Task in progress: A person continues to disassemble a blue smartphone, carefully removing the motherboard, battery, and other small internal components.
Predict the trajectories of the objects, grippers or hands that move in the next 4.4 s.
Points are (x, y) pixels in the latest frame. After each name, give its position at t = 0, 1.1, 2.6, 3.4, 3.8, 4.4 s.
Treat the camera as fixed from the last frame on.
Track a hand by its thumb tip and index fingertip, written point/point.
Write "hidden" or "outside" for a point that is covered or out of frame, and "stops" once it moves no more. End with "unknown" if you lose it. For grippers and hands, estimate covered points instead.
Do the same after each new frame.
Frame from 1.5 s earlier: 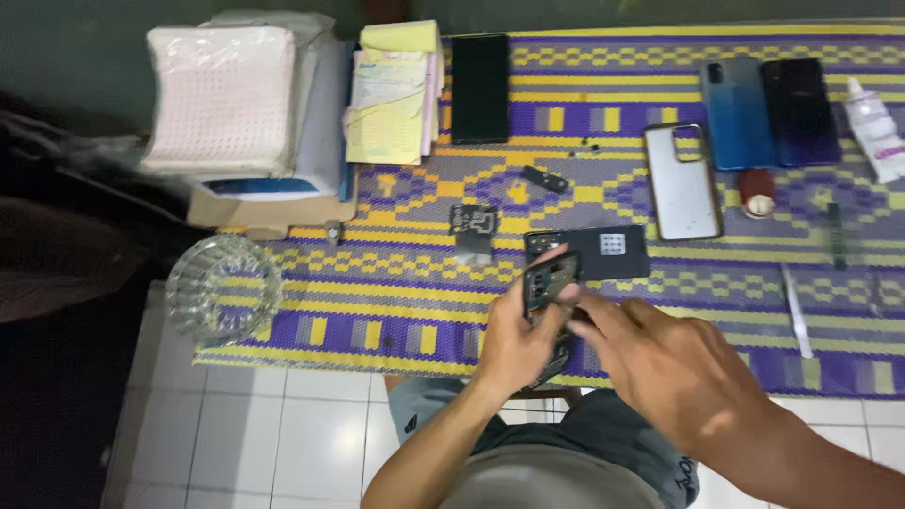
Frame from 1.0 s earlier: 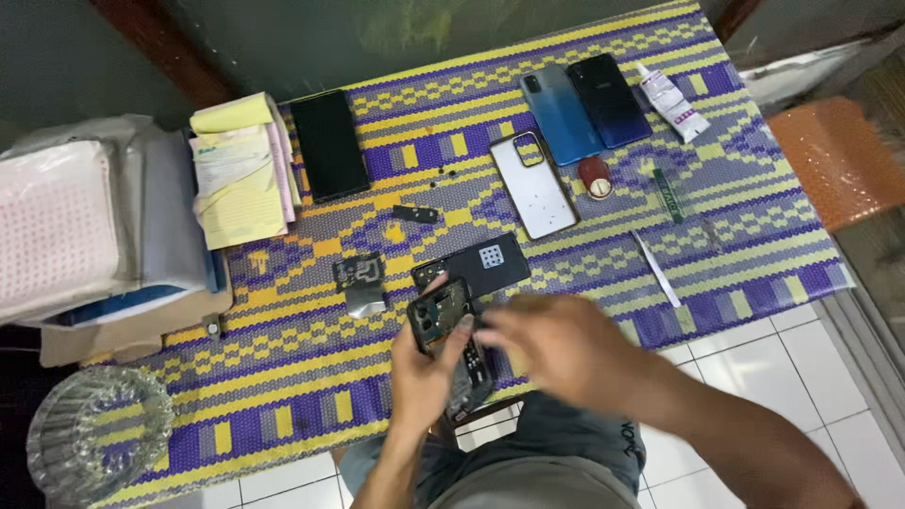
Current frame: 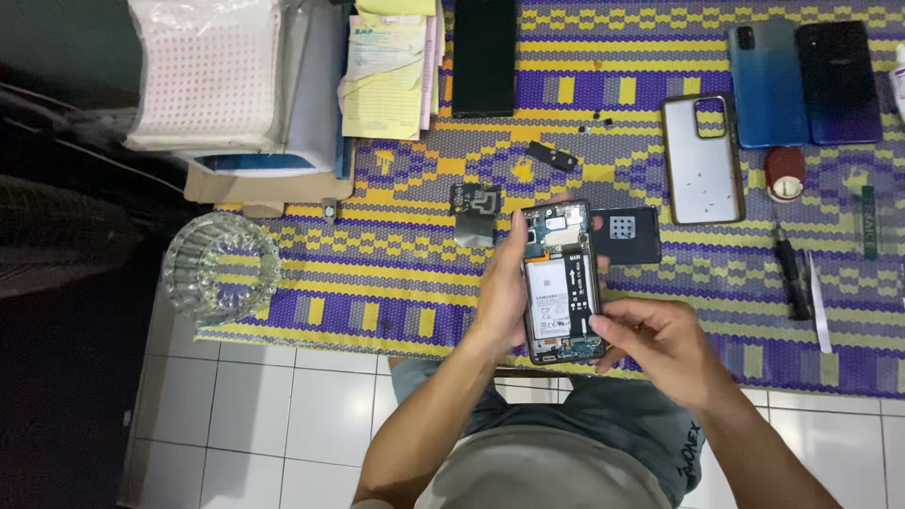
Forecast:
opened smartphone with exposed battery: (560, 283) (553, 287) (539, 296) (471, 304) (473, 304) (497, 305)
tiny black phone component: (608, 122) (608, 122) (608, 122) (608, 122) (606, 121) (580, 224)
left hand: (521, 213)/(576, 211) (497, 227)/(572, 201) (569, 283)/(563, 227) (514, 277)/(494, 266) (493, 286)/(484, 250) (534, 285)/(519, 251)
right hand: (601, 330)/(587, 323) (560, 264)/(564, 262) (595, 290)/(596, 242) (611, 163)/(614, 142) (612, 138)/(609, 122) (592, 236)/(588, 215)

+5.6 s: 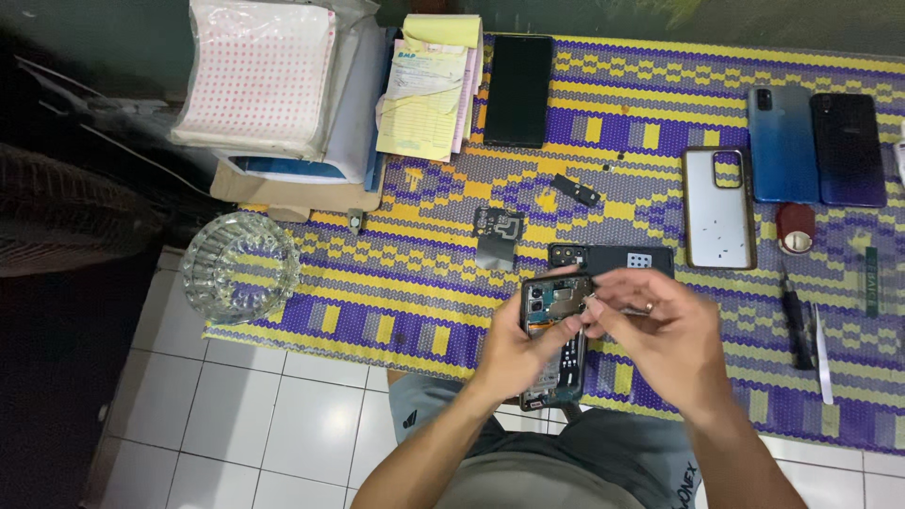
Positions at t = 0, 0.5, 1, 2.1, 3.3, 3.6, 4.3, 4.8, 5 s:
opened smartphone with exposed battery: (554, 341) (563, 343) (559, 334) (589, 371) (579, 367) (562, 354) (582, 360) (586, 363) (574, 356)
tiny black phone component: (605, 167) (605, 167) (605, 167) (605, 167) (605, 167) (605, 167) (635, 230) (664, 290) (649, 304)
left hand: (584, 328)/(577, 282) (588, 327)/(570, 264) (593, 339)/(570, 263) (616, 371)/(610, 289) (610, 361)/(587, 269) (587, 354)/(588, 315) (604, 359)/(587, 274) (608, 356)/(569, 261) (599, 349)/(605, 301)
right hand: (594, 320)/(595, 289) (579, 303)/(571, 276) (580, 313)/(562, 278) (616, 327)/(601, 315) (647, 175)/(646, 167) (615, 159)/(625, 158) (667, 257)/(664, 259) (670, 307)/(675, 291) (657, 323)/(661, 310)

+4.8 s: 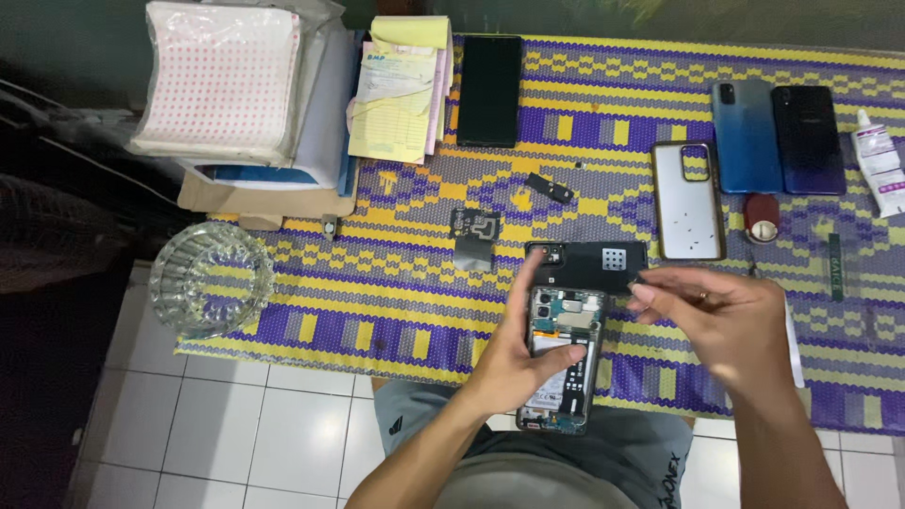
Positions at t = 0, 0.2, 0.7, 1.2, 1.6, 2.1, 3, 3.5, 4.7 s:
opened smartphone with exposed battery: (560, 359) (549, 353) (553, 352) (543, 343) (556, 354) (563, 358) (567, 362) (573, 367) (546, 399)
tiny black phone component: (633, 283) (621, 297) (586, 326) (588, 329) (590, 331) (610, 326) (606, 331) (631, 316) hidden
left hand: (581, 351)/(541, 258) (573, 344)/(577, 297) (580, 335)/(582, 335) (571, 329)/(576, 334) (584, 343)/(588, 345) (594, 369)/(536, 258) (582, 355)/(552, 264) (588, 364)/(575, 292) (577, 403)/(605, 333)
right hand: (640, 299)/(644, 283) (629, 316)/(632, 303) (596, 342)/(593, 333) (634, 321)/(622, 298) (603, 349)/(600, 342) (623, 341)/(621, 334) (617, 343)/(613, 338) (641, 331)/(638, 329) (593, 360)/(557, 363)

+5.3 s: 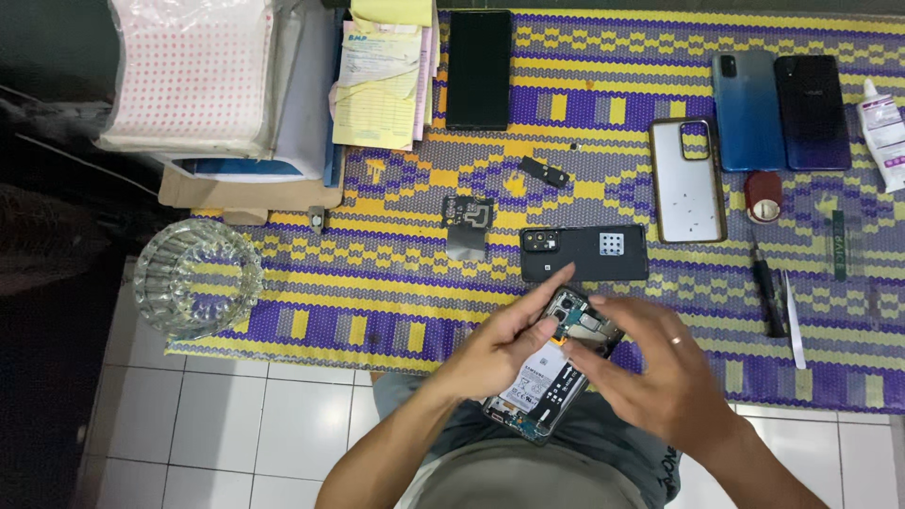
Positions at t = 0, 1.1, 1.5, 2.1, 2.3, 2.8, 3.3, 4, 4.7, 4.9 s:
opened smartphone with exposed battery: (553, 363) (557, 358) (557, 359) (546, 358) (535, 344) (524, 327) (534, 326) (556, 318) (551, 368) (553, 372)
tiny black phone component: (573, 147) (573, 147) (573, 147) (573, 147) (573, 147) (575, 145) (563, 188) (535, 293) (553, 308) (550, 314)
left hand: (555, 328)/(570, 274) (551, 329)/(565, 272) (553, 329)/(567, 273) (543, 324)/(553, 268) (521, 312)/(523, 258) (506, 302)/(499, 245) (512, 310)/(501, 258) (536, 324)/(509, 272) (547, 341)/(535, 275) (552, 345)/(540, 278)
right hand: (576, 363)/(570, 352) (572, 358)/(564, 344) (578, 362)/(563, 345) (566, 355)/(552, 333) (582, 304)/(578, 295) (575, 154)/(576, 144) (570, 246)/(573, 243) (547, 302)/(552, 295) (571, 329)/(559, 313) (568, 330)/(555, 317)

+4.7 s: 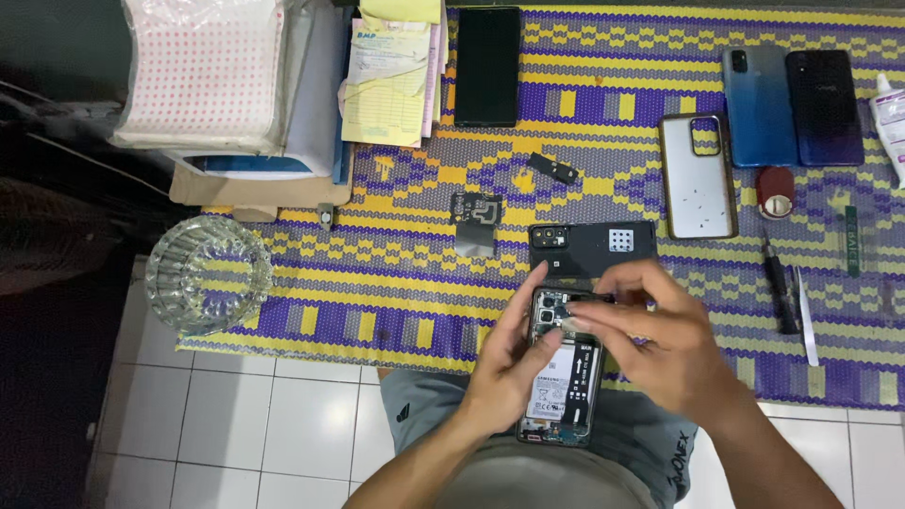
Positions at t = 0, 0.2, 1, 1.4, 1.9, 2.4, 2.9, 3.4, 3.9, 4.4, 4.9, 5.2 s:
left hand: (559, 339)/(546, 273) (564, 343)/(551, 276) (565, 345)/(553, 280) (564, 342)/(556, 283) (562, 338)/(553, 280) (561, 341)/(548, 280) (564, 341)/(551, 280) (561, 339)/(547, 279) (580, 363)/(551, 275) stops

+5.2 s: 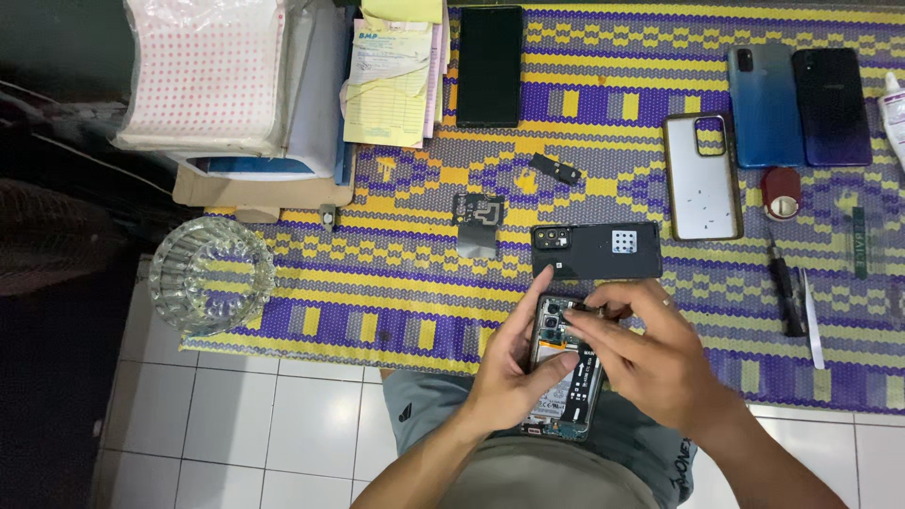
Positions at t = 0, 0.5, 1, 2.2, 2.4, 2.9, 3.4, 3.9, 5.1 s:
opened smartphone with exposed battery: (564, 368) (565, 369) (565, 370) (532, 353) (537, 353) (552, 357) (557, 356) (559, 354) (566, 347)
left hand: (576, 360)/(551, 275) (576, 360)/(546, 276) (577, 363)/(548, 275) (539, 343)/(504, 269) (547, 347)/(512, 267) (555, 359)/(528, 276) (566, 365)/(537, 273) (565, 363)/(535, 273) (576, 365)/(541, 273)
right hand: (579, 335)/(569, 322) (590, 320)/(584, 304) (590, 322)/(583, 308) (611, 336)/(605, 324) (621, 333)/(613, 310) (564, 340)/(555, 328) (566, 336)/(557, 327) (567, 337)/(556, 332) (568, 330)/(565, 328)

